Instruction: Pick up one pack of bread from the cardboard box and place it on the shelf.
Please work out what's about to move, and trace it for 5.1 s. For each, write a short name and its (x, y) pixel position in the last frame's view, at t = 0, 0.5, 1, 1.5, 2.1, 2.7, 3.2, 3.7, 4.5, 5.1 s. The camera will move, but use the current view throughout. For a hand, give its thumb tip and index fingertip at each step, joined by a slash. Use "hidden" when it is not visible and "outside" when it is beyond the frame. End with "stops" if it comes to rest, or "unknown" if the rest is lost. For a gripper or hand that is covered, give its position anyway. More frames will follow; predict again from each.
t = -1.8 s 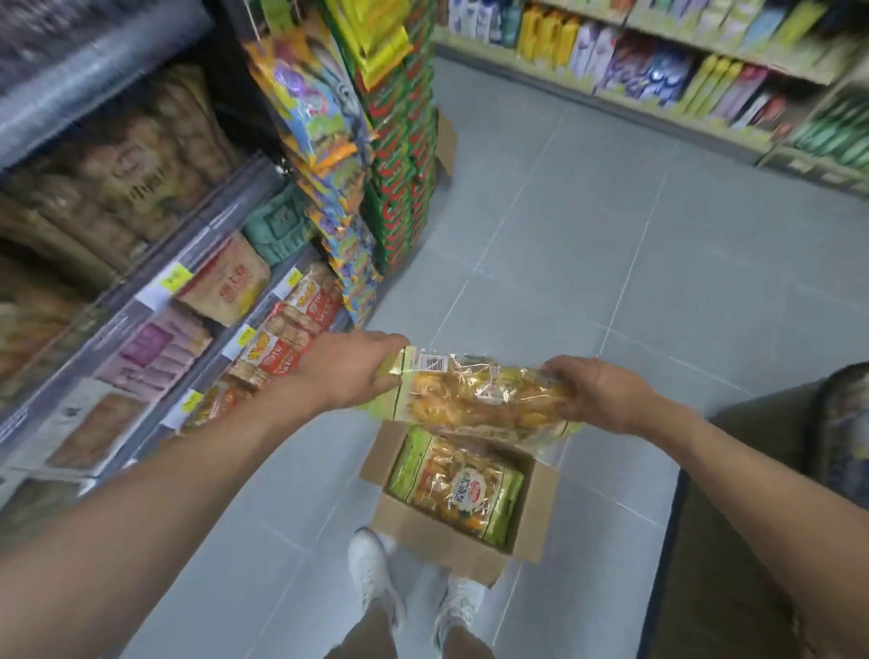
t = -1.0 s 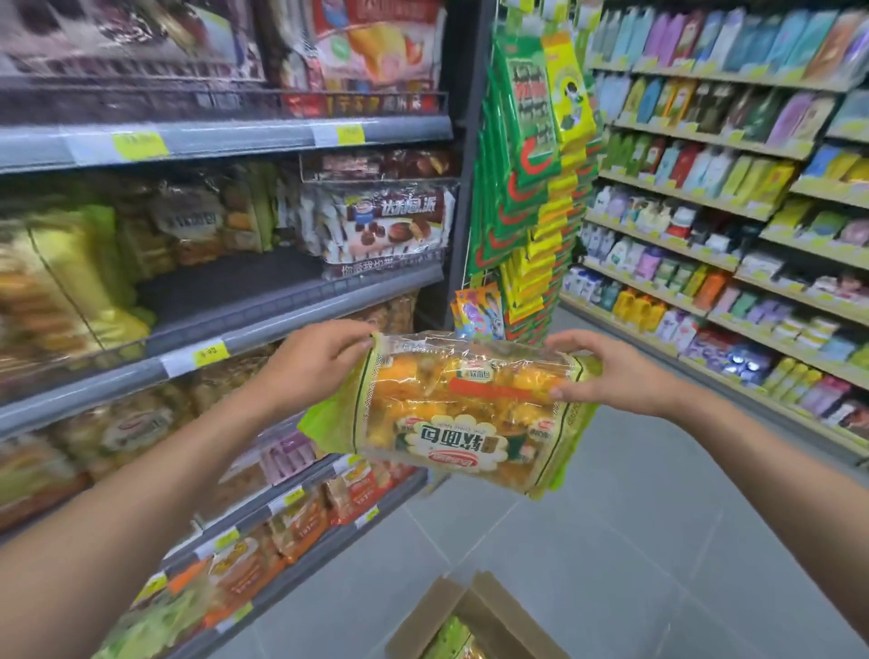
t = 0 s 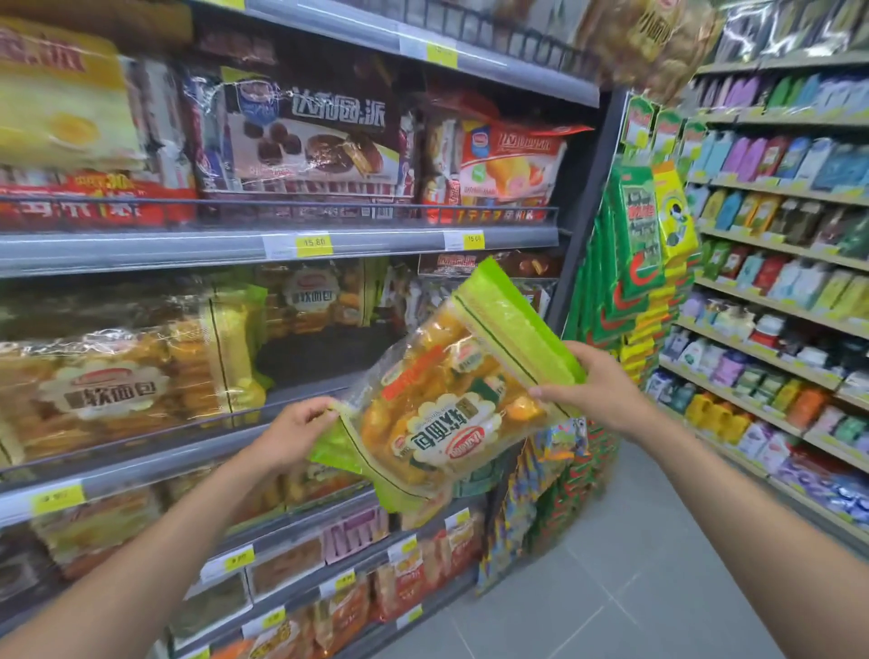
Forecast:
green-edged pack of soft bread: (445, 394) (469, 470) (460, 451) (398, 388) (360, 397) (362, 345) (339, 324) (340, 317) stops
left hand: (335, 420)/(349, 419) (428, 446)/(435, 406) (406, 434)/(409, 424) (348, 402)/(345, 395) (307, 408)/(303, 396) (321, 364)/(316, 368) (290, 355)/(297, 359) (305, 357)/(287, 352) (300, 353)/(270, 301) (323, 358)/(328, 365)
right hand: (527, 398)/(537, 360) (463, 400)/(443, 368) (431, 380)/(399, 339) (472, 392)/(477, 329) (451, 400)/(474, 390) (427, 328)/(449, 318) (394, 327)/(408, 320) (393, 344)/(402, 348) (381, 340)/(392, 322) (369, 352)/(372, 352)

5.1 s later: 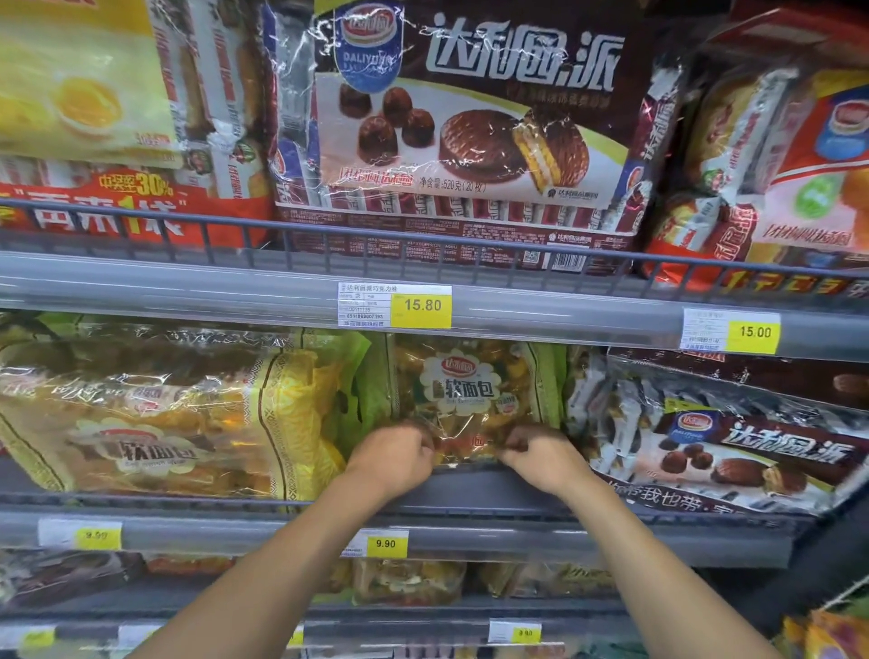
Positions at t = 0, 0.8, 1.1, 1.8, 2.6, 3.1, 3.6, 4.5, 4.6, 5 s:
green-edged pack of soft bread: (462, 398) (463, 389) (458, 387) (456, 373) (454, 375) (451, 374) (443, 381) stops
left hand: (425, 447)/(432, 455) (431, 373)/(431, 408) (423, 386)/(429, 406) (429, 401)/(424, 390) (408, 429)/(393, 381) (424, 445)/(406, 384) (418, 580)/(429, 495) outside outside outside
right hand: (495, 452)/(500, 451) (516, 375)/(498, 426) (517, 386)/(500, 413) (477, 408)/(495, 407) (485, 416)/(497, 402) (473, 433)/(487, 402) (501, 578)/(540, 523) outside outside outside

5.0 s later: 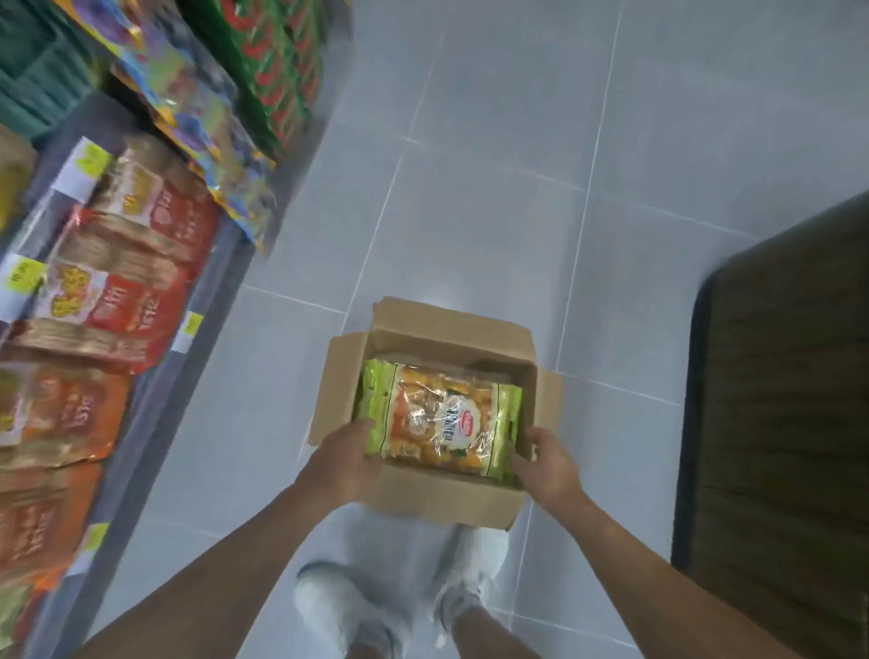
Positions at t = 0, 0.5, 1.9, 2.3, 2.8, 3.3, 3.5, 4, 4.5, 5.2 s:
green-edged pack of soft bread: (440, 420) (442, 417) (457, 372) hidden hidden hidden hidden hidden hidden hidden
left hand: (379, 454)/(373, 419) (405, 409)/(374, 396) (320, 359)/(315, 348) unknown
right hand: (505, 451)/(523, 435) (487, 427)/(502, 427) (575, 364)/(580, 360) unknown

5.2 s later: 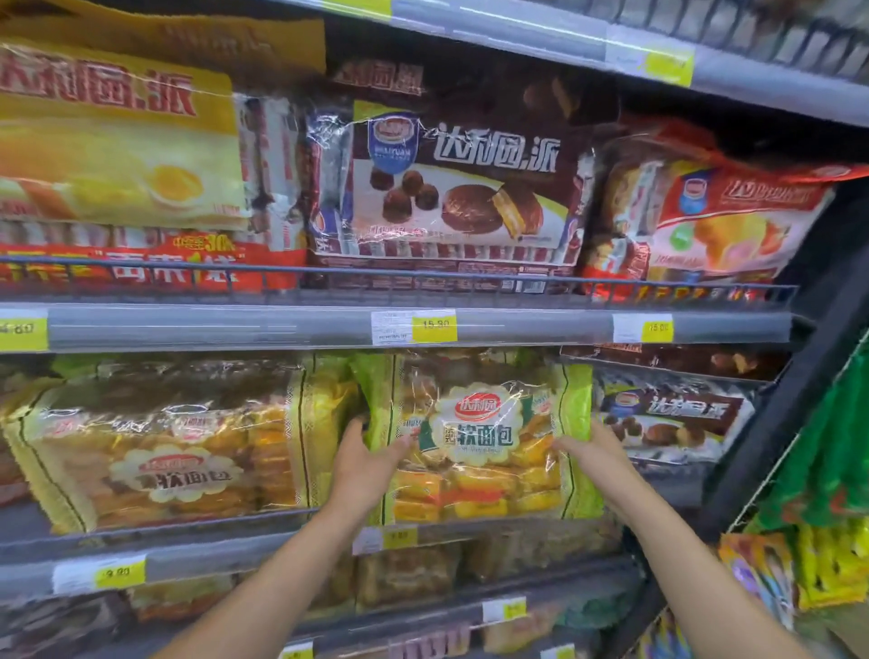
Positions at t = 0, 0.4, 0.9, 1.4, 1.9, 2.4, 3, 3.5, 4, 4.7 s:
green-edged pack of soft bread: (475, 438) (464, 414) (460, 411) (458, 409) (454, 403) stops
left hand: (411, 425)/(363, 406) (399, 423)/(386, 404) (412, 448)/(381, 426) (424, 468)/(418, 445) (407, 447)/(411, 435) (412, 448)/(412, 434) (431, 469)/(420, 445) (442, 652)/(442, 574) outside outside
right hand: (550, 437)/(566, 412) (514, 400)/(535, 396) (514, 433)/(537, 414) (485, 457)/(494, 458) (476, 444)/(485, 440) (476, 442)/(484, 440) (487, 468)/(490, 442) outside/(545, 604) outside outside

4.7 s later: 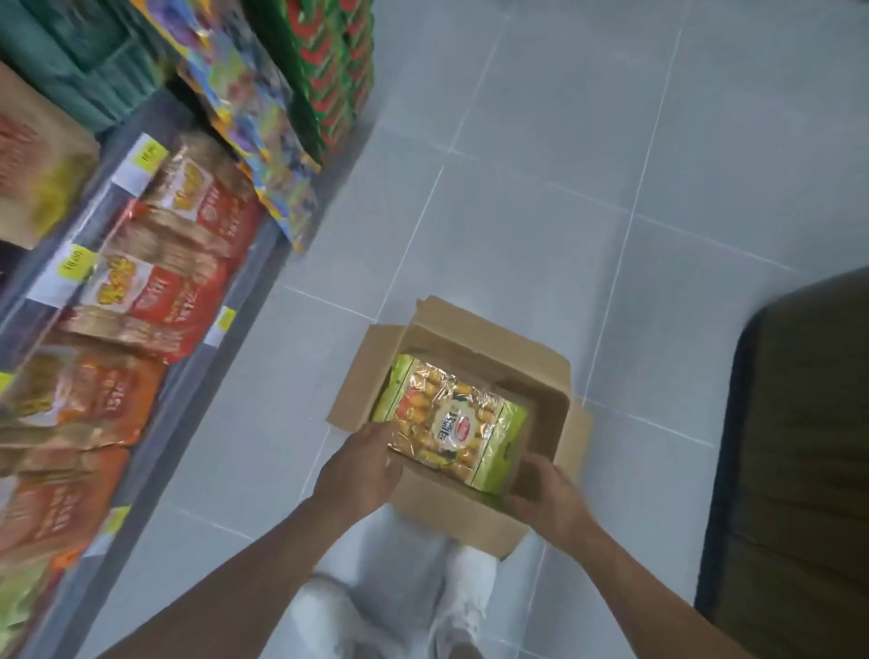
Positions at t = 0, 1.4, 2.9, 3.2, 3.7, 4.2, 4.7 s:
left hand: (397, 458)/(398, 423) (402, 400)/(405, 409) unknown
right hand: (497, 508)/(517, 462) (516, 446)/(526, 445) unknown

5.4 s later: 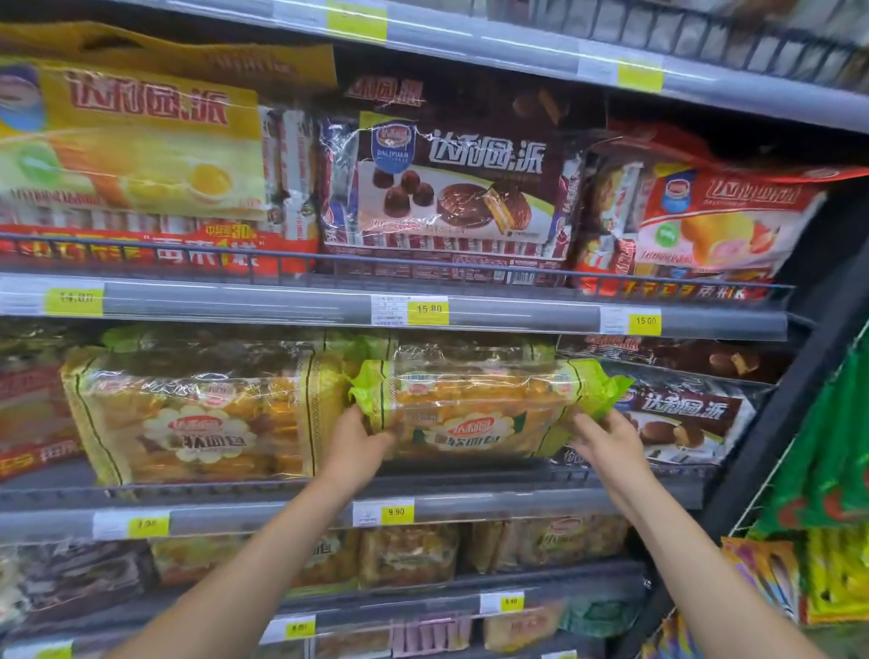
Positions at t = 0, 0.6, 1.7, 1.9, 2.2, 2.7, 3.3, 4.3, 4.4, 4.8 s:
yellow-edged pack of soft bread: (204, 421) (204, 421) (204, 421) (204, 421) (204, 421) (229, 412) stops
left hand: (402, 426)/(382, 414) (410, 441)/(376, 376) (414, 446)/(406, 383) (388, 468)/(398, 406) (229, 486)/(212, 431) (174, 436)/(131, 382) (193, 469)/(167, 386) (174, 437)/(94, 372) (206, 433)/(126, 369) (279, 438)/(224, 372)
right hand: (570, 409)/(579, 403) (521, 439)/(570, 385) (486, 437)/(508, 376) (484, 440)/(511, 385) (404, 447)/(425, 399) (306, 413)/(334, 416) (244, 467)/(269, 391) (412, 432)/(447, 394) (457, 428)/(512, 390) (467, 425)/(527, 390)

